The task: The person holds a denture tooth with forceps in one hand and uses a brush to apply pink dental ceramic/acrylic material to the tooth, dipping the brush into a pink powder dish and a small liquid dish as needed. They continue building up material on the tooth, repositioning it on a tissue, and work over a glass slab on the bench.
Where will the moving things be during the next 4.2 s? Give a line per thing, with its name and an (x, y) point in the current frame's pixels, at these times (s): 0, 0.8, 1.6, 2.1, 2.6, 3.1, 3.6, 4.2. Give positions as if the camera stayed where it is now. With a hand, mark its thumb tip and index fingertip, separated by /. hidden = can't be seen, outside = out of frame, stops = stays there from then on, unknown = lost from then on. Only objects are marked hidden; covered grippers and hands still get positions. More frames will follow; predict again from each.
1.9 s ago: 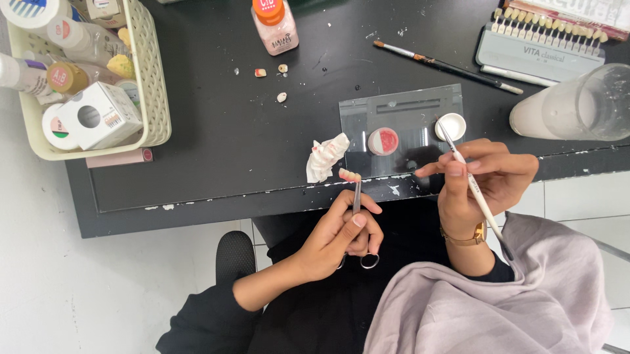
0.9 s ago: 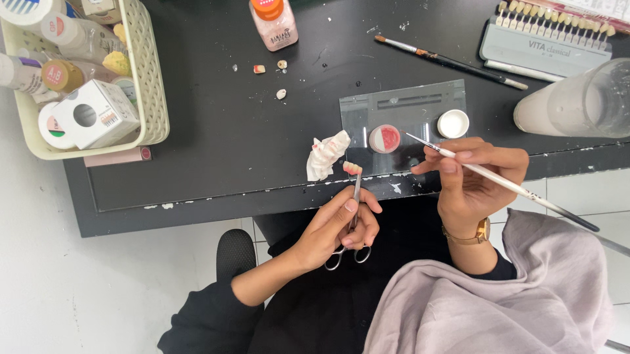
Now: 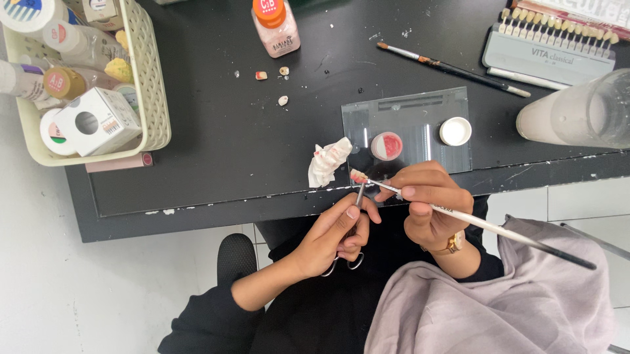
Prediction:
steel locking forceps: (351, 228) (349, 248) (372, 234) (347, 259) (333, 240) (207, 97) (273, 113) (301, 144)
pink and ivory denture piece: (358, 177) (365, 200) (461, 194) (426, 197) (430, 185) (359, 186) (354, 192) (361, 194)
white-handled fine brush: (477, 221) (472, 217) (504, 227) (468, 227) (454, 214) (488, 223) (483, 202) (448, 240)
left hand: (352, 207)/(373, 222) (350, 227)/(369, 254) (309, 274)/(374, 216) (360, 243)/(362, 223) (360, 239)/(351, 222) (238, 117)/(268, 134) (282, 112)/(298, 133) (308, 142)/(320, 155)
right hand: (414, 210)/(409, 188) (428, 211)/(425, 192) (437, 207)/(470, 206) (409, 220)/(441, 211) (399, 210)/(423, 196) (495, 199)/(465, 189) (479, 173)/(474, 158) (408, 202)/(430, 204)

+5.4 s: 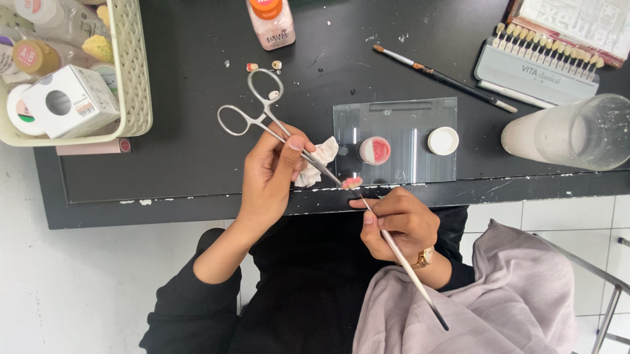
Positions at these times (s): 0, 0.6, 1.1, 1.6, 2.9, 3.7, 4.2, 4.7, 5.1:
steel locking forceps: (285, 137) (280, 133) (257, 133) (276, 129) (278, 134) stops
pink and ivory denture piece: (351, 183) (343, 173) (336, 162) (352, 162) (351, 175) stops
white-handled fine brush: (402, 258) (405, 247) (411, 240) (412, 238) (401, 237) stops
left hand: (296, 140)/(306, 150) (289, 136)/(300, 144) (264, 133)/(276, 139) (278, 126)/(294, 135) (284, 133)/(298, 142) stops
right hand: (367, 208)/(380, 220) (359, 206)/(375, 212) (366, 205)/(384, 208) (377, 208)/(394, 208) (369, 201)/(388, 205) stops

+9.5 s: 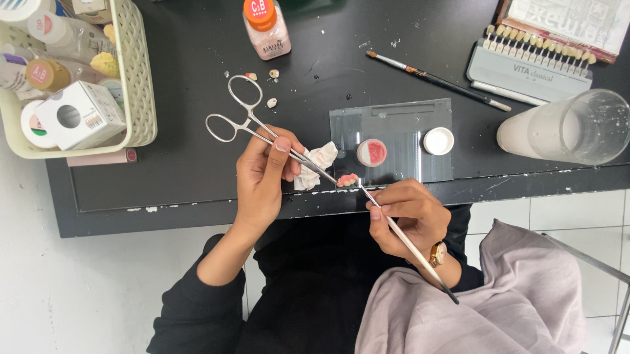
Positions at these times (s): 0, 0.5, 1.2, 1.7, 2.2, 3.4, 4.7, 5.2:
right hand: (371, 203)/(389, 206) (371, 205)/(389, 206) (372, 205)/(389, 206) (374, 205)/(390, 206) (374, 205)/(392, 206) (373, 205)/(389, 207) (382, 205)/(400, 212) (376, 204)/(396, 211)

